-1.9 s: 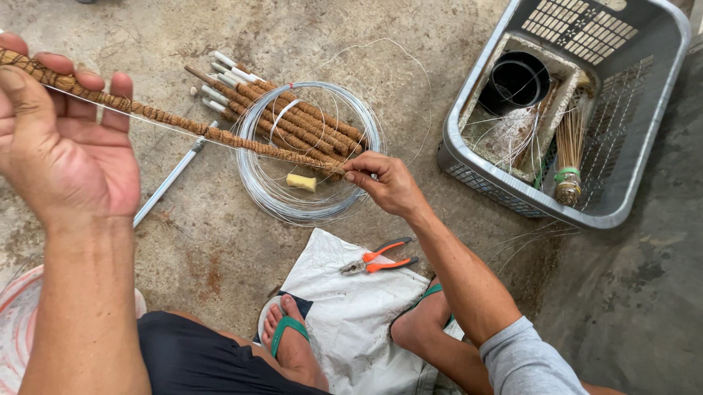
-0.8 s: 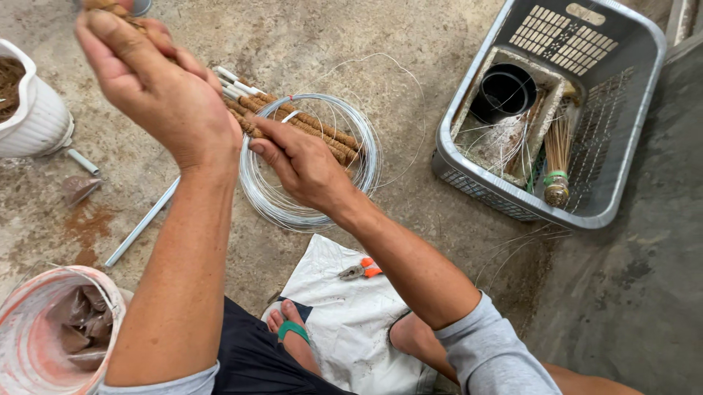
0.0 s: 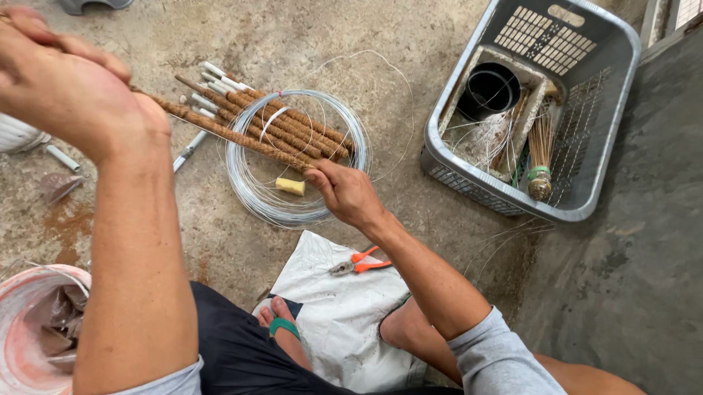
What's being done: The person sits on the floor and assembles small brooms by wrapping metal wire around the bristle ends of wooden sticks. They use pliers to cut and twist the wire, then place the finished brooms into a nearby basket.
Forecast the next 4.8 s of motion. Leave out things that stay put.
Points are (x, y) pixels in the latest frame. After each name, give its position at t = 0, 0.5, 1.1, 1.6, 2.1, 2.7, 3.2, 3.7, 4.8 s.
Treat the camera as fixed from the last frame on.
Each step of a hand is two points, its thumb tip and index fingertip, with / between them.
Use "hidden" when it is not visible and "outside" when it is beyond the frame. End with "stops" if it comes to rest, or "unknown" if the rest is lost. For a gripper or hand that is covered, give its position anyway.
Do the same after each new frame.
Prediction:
brown fiber-wrapped stick: (203, 122) (188, 124) (185, 128) (177, 113) (198, 113) (162, 190) (180, 227) (178, 236) (185, 234)
orange-handled pliers: (358, 263) (358, 263) (358, 263) (358, 263) (358, 263) (358, 263) (360, 265) (332, 213) (327, 175)
thin wire strand: hidden (205, 138) (194, 138) (178, 143) hidden hidden (318, 167) (309, 156) (310, 164)
left hand: outside/(43, 54) outside/(7, 52) outside/(15, 60) outside/(29, 50) (320, 172)/(329, 150) (299, 192)/(307, 198) (302, 173)/(304, 180) (292, 161)/(294, 169) (302, 170)/(302, 177)
right hand: (309, 177)/(311, 175) (321, 177)/(317, 165) (320, 182)/(317, 169) (324, 181)/(326, 180) (330, 174)/(333, 173) (324, 196)/(322, 178) (368, 276)/(347, 257) (331, 223)/(321, 215) (319, 192)/(319, 170)

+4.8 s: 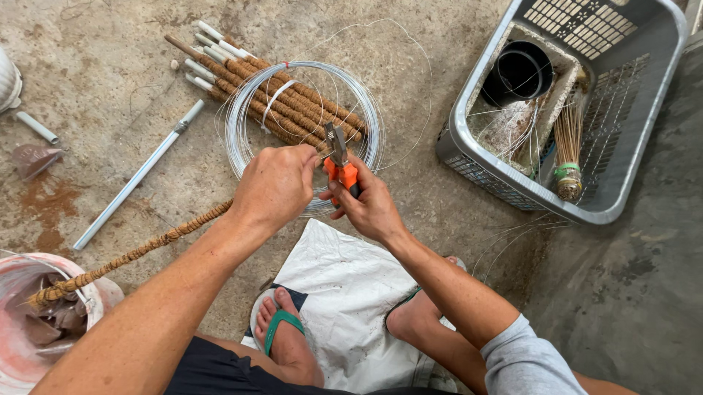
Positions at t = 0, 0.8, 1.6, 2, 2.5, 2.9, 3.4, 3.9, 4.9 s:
brown fiber-wrapped stick: (181, 230) (182, 235) (186, 237) (181, 236) (174, 234) (176, 229) (167, 223) (164, 221) (180, 209)
orange-handled pliers: (342, 167) (340, 167) (349, 175) (341, 178) (336, 231) (343, 252) stops
thin wire strand: (324, 154) (324, 156) (333, 165) (329, 159) (329, 149) (332, 147) (331, 159) (328, 154) (326, 155)
right hand: (331, 183)/(330, 159) (328, 184)/(330, 173) (330, 195)/(341, 196) (322, 181)/(325, 185) (338, 241)/(340, 224) (335, 252)/(338, 237) (340, 159)/(340, 145) (341, 162)/(341, 151) (345, 158)/(345, 139)

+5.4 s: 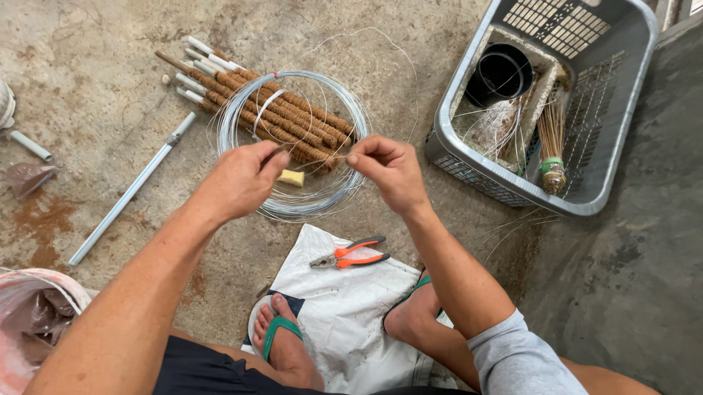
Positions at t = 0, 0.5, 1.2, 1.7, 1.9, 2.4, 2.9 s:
thin wire strand: (319, 158) (354, 148) (255, 165) hidden hidden hidden hidden
thin wire strand: (505, 236) (505, 236) (505, 236) (505, 236) (499, 237) (485, 239) (387, 212)
left hand: (284, 159)/(279, 167) (311, 149)/(298, 178) (175, 57)/(163, 88) (297, 88)/(301, 96) (320, 117)/(324, 126) (338, 136)/(342, 141) (345, 143)/(352, 141)
right hand: (353, 158)/(352, 158) (402, 134)/(400, 136) (318, 201)/(315, 200) (496, 203)/(497, 208) (526, 206)/(543, 209) (514, 213)/(517, 215) (407, 166)/(399, 168)

